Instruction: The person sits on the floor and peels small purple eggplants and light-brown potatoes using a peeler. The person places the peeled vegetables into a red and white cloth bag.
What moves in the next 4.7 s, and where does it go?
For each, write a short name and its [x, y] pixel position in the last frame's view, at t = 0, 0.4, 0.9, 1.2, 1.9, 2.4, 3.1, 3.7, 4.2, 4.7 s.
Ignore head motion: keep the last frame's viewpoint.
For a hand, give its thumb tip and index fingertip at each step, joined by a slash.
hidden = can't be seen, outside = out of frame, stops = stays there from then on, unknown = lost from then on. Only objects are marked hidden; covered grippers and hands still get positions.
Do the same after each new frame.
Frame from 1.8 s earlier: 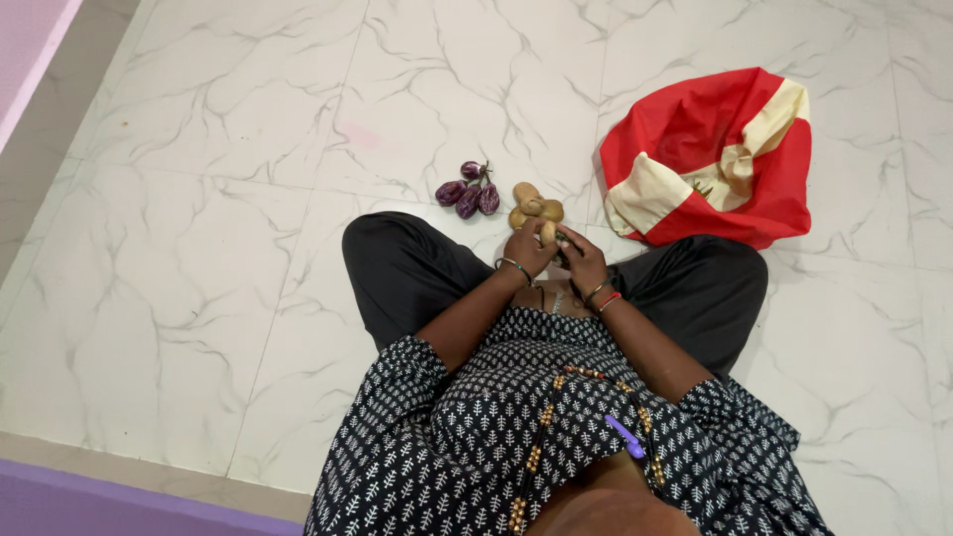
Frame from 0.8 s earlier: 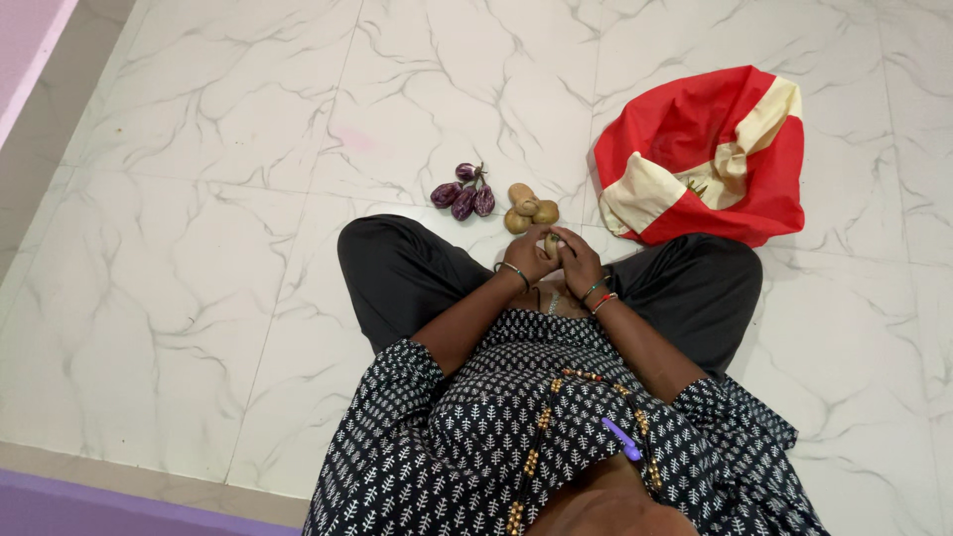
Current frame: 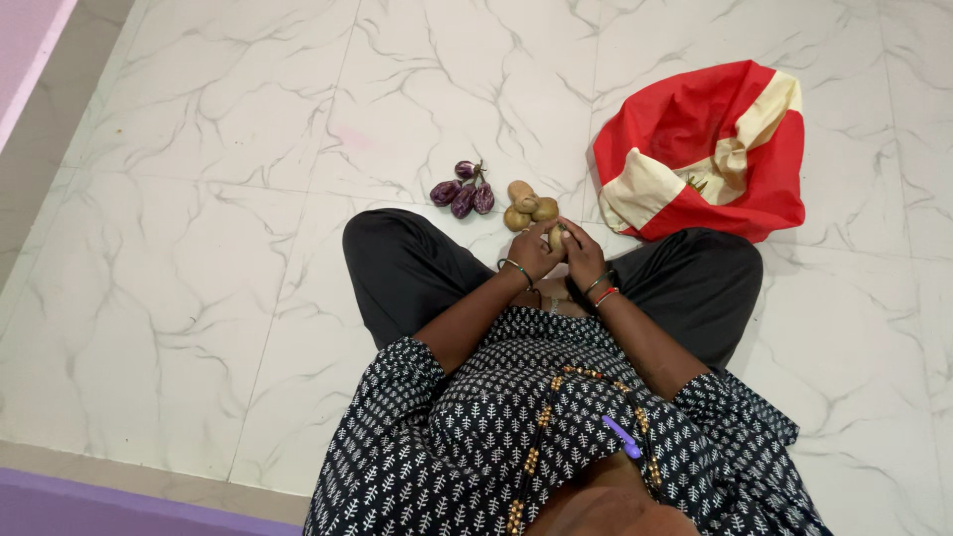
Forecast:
small light-brown potato: [555, 237] [557, 236] [558, 235] [561, 235] [564, 231] [559, 231] [563, 239] [563, 245] [548, 231] [531, 193]
green checked wiping cloth: hidden hidden hidden hidden hidden [572, 218] [573, 261] [582, 237] [577, 235] [548, 267]
left hand: [565, 251]/[556, 222] [564, 244]/[556, 225] [563, 244]/[559, 223] [566, 245]/[566, 223] [568, 244]/[562, 224] [560, 236]/[556, 222] [565, 253]/[566, 225] [571, 255]/[561, 237] [549, 240]/[540, 213] [538, 201]/[538, 185]
right hand: [564, 234]/[559, 219] [566, 231]/[560, 219] [574, 225]/[561, 218] [569, 228]/[564, 217] [560, 235]/[562, 214] [558, 235]/[559, 212] [573, 224]/[564, 226] [578, 227]/[568, 235] [563, 237]/[564, 226] [545, 266]/[537, 259]

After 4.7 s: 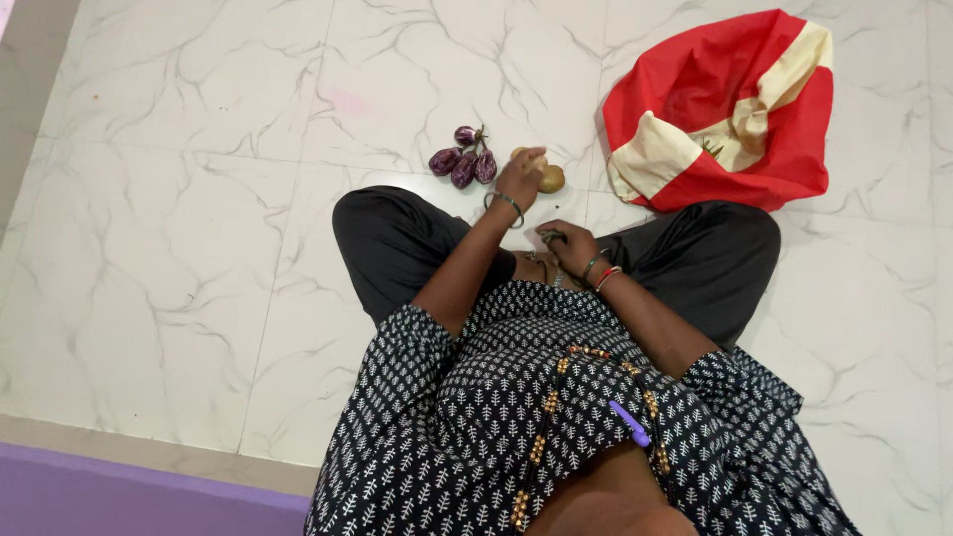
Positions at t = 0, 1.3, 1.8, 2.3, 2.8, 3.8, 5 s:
small light-brown potato: [536, 161] [553, 154] [553, 162] [547, 161] [548, 167] [548, 167] [562, 152]
pile of light-brown potatoes: [542, 174] [542, 174] [542, 174] [542, 174] [542, 174] [542, 174] [567, 168]
red and cream cloth bag: [719, 115] [737, 110] [730, 124] [731, 119] [742, 116] [719, 130] [731, 124]
green checked wiping cloth: [552, 238] hidden hidden hidden hidden [675, 150] [588, 213]
left hand: [543, 169]/[544, 151] [547, 166]/[560, 154] [561, 182]/[556, 163] [560, 171]/[552, 154] [554, 141]/[546, 139] [544, 207]/[546, 147] [549, 201]/[555, 137]
right hand: [549, 237]/[541, 230] [749, 135]/[741, 127] [688, 163]/[690, 158] [692, 158]/[697, 157] [754, 126]/[752, 134] [658, 158]/[663, 146] [566, 188]/[568, 144]

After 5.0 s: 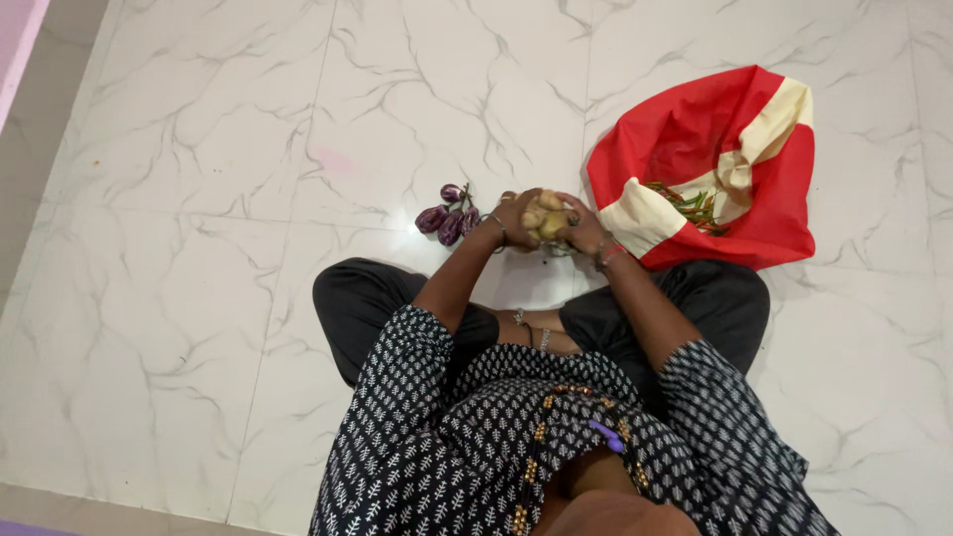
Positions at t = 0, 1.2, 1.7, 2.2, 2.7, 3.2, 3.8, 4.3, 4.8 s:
pile of light-brown potatoes: [545, 220] [709, 137] stops
bunch of small purple eggplants: [448, 217] [448, 217] [448, 217] [434, 215] [449, 223] [479, 224] [742, 135] [704, 154] [692, 174]
red and cream cloth bag: [704, 170] [746, 189] [707, 168] [708, 160] [708, 160] [708, 160] [708, 160] [708, 160] [708, 139]
green checked wiping cloth: [578, 256] [648, 245] [651, 258] [588, 278] [493, 267] [511, 266] [732, 201] [701, 212] [670, 222]
left hand: [539, 246]/[542, 187] [463, 206]/[460, 142] [438, 206]/[430, 165] [451, 223]/[454, 153] [451, 248]/[458, 176] [479, 253]/[490, 207] [695, 184]/[721, 115] [667, 202]/[696, 163] [656, 205]/[678, 174]
right hand: [555, 233]/[555, 192] [644, 222]/[653, 210] [646, 225]/[662, 217] [558, 258]/[564, 226] [460, 250]/[481, 208] [482, 238]/[496, 199] [725, 163]/[750, 132] [665, 223]/[673, 197] [647, 233]/[632, 213]

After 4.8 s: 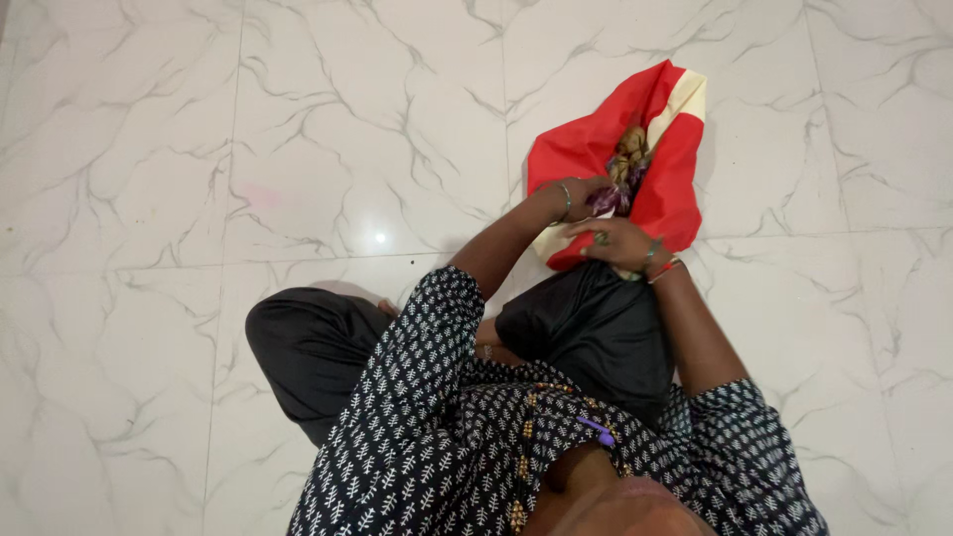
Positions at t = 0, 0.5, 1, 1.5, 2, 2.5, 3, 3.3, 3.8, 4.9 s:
red and cream cloth bag: [619, 164] [609, 177] [611, 168] [618, 170] [617, 175] [604, 181] stops
green checked wiping cloth: [602, 240] [635, 237] [665, 234] [690, 232] [685, 196] hidden hidden hidden hidden hidden
left hand: [592, 216]/[608, 184] [578, 231]/[597, 183] [543, 206]/[524, 171] [550, 198]/[551, 194] [541, 197]/[546, 188] [498, 243]/[496, 235] [497, 308]/[478, 302] [489, 305]/[472, 308] [528, 306]/[511, 298] [515, 279]/[510, 268]
right hand: [581, 252]/[565, 234] [552, 273]/[541, 258] [654, 181]/[682, 165] [682, 212]/[696, 210] [686, 187]/[699, 157] [566, 209]/[557, 188] [562, 212]/[559, 196] [562, 212]/[561, 199] [560, 211]/[563, 204] [594, 143]/[588, 168]

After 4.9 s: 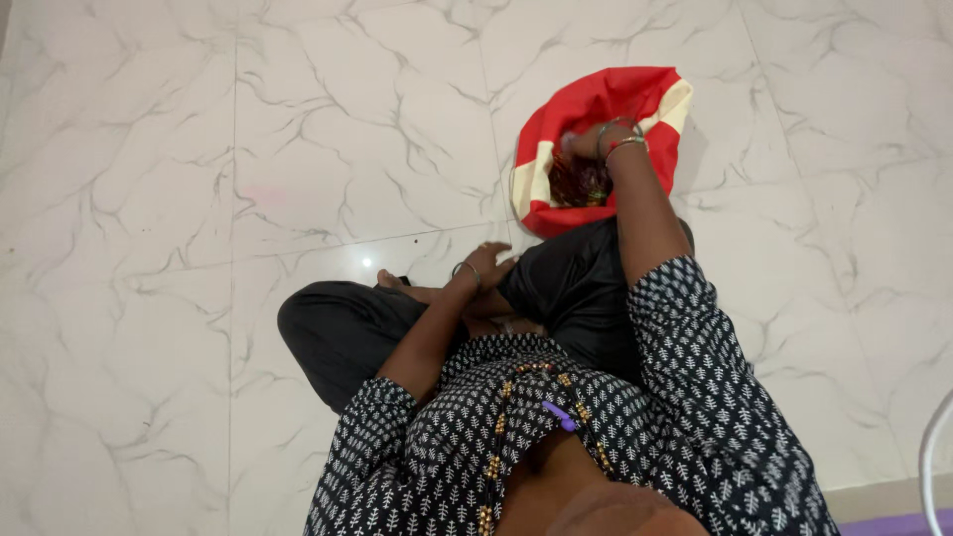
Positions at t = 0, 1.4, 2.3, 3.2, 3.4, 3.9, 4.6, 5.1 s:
long-stemmed purple eggplant: hidden [460, 234] [460, 232] [459, 230] [456, 229] [454, 229] [436, 218] [437, 219]
green checked wiping cloth: hidden [483, 230] [477, 238] [472, 234] [472, 231] [470, 232] stops
left hand: [516, 259]/[509, 248] [474, 238]/[459, 221] [480, 238]/[456, 214] [463, 228]/[461, 217] [460, 229]/[459, 219] [452, 224]/[454, 217] [445, 228]/[440, 205] [445, 227]/[437, 202]
right hand: [587, 113]/[582, 139] [477, 228]/[479, 219] [477, 237]/[465, 217] [470, 237]/[478, 226] [470, 237]/[480, 223] [471, 242]/[481, 236] [469, 249]/[466, 237] [477, 237]/[480, 229]

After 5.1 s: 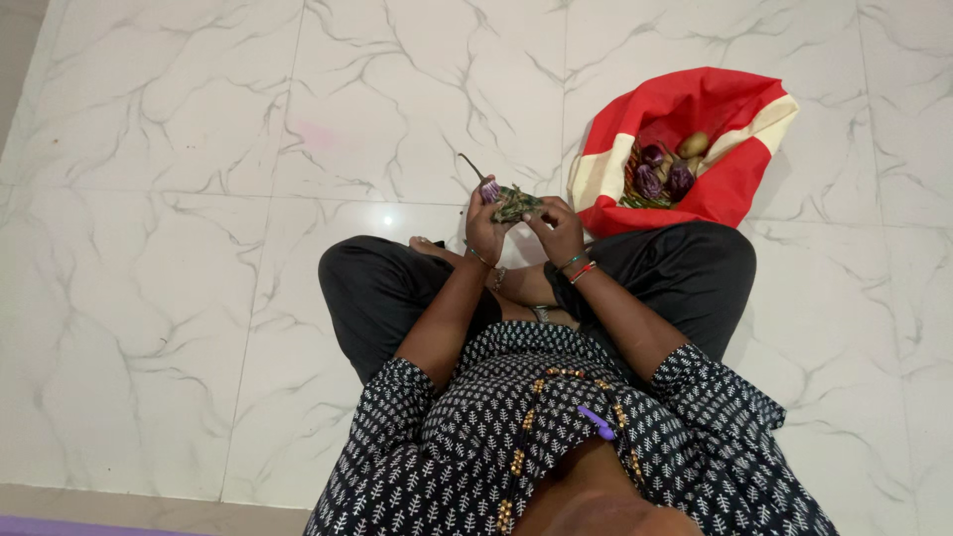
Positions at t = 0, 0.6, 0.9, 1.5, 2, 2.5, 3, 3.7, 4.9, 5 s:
long-stemmed purple eggplant: [490, 192] [486, 196] [491, 195] [507, 207] [527, 218] [521, 214] [528, 211] [537, 213] stops
green checked wiping cloth: [517, 205] [517, 208] [519, 206] [537, 223] [542, 216] [535, 212] [540, 215] [545, 213] [554, 210] [555, 210]
left hand: [497, 201]/[493, 175] [504, 204]/[488, 177] [506, 209]/[496, 176] [529, 214]/[508, 178] [532, 223]/[527, 202] [539, 227]/[513, 196] [538, 227]/[520, 192] [537, 227]/[526, 194] [547, 233]/[533, 203] [548, 234]/[536, 202]
right hand: [527, 218]/[531, 210] [521, 231]/[521, 219] [528, 219]/[533, 209] [530, 224]/[534, 210] [552, 216]/[539, 195] [539, 218]/[530, 194] [521, 225]/[537, 190] [522, 222]/[544, 187] [526, 213]/[534, 199] [528, 212]/[534, 198]

